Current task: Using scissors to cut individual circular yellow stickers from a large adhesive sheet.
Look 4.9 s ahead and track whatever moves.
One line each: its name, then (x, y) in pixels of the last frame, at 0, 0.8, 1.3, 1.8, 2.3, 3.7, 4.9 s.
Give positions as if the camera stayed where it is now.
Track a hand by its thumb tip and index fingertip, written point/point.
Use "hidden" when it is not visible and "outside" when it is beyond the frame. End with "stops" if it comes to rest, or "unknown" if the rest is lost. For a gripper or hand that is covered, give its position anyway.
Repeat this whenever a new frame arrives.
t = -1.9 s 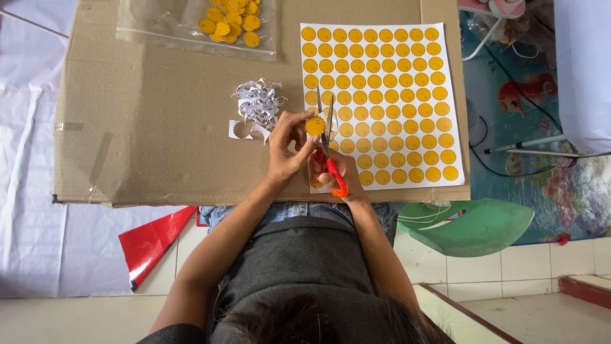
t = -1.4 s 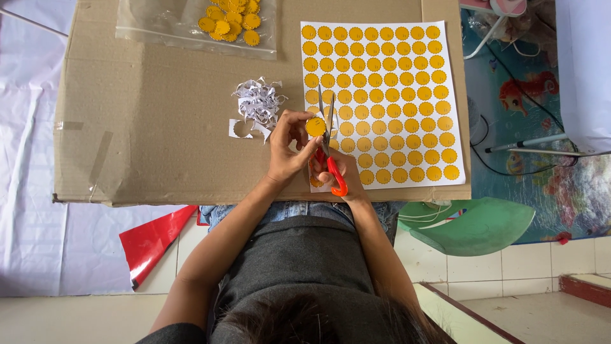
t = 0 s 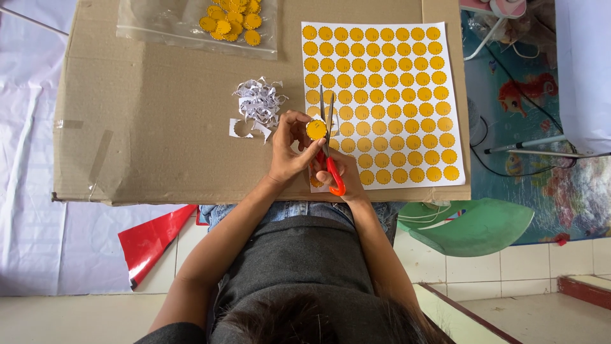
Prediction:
right hand: (314, 174)/(317, 169) (321, 177)/(316, 169) (318, 175)/(316, 170) (316, 175)/(315, 168) (316, 175)/(311, 158) (316, 173)/(319, 172) (315, 174)/(312, 167)

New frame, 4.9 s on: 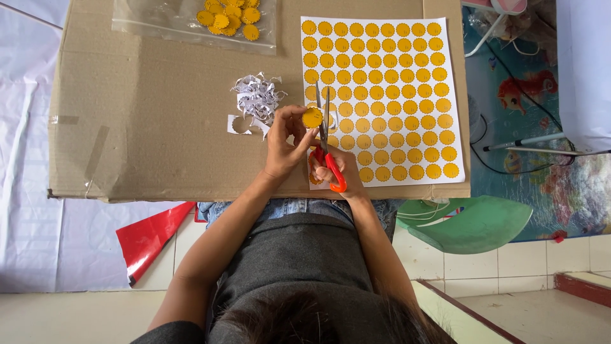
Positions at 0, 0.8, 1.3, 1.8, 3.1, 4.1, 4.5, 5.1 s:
right hand: (314, 171)/(311, 163) (319, 173)/(316, 163) (318, 174)/(313, 160) (316, 173)/(312, 160) (314, 169)/(317, 166) (314, 168)/(314, 160) (314, 172)/(309, 155) (317, 173)/(309, 148)

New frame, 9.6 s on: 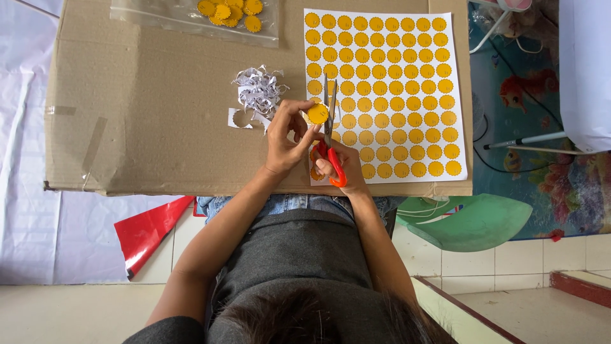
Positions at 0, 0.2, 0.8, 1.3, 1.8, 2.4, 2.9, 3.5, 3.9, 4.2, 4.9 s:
right hand: (316, 161)/(313, 142) (317, 161)/(313, 142) (320, 167)/(313, 152) (319, 166)/(312, 152) (318, 165)/(309, 152) (318, 167)/(310, 153) (317, 167)/(310, 155) (314, 168)/(317, 167) (313, 167)/(317, 167) (313, 168)/(317, 166) (314, 167)/(314, 159)

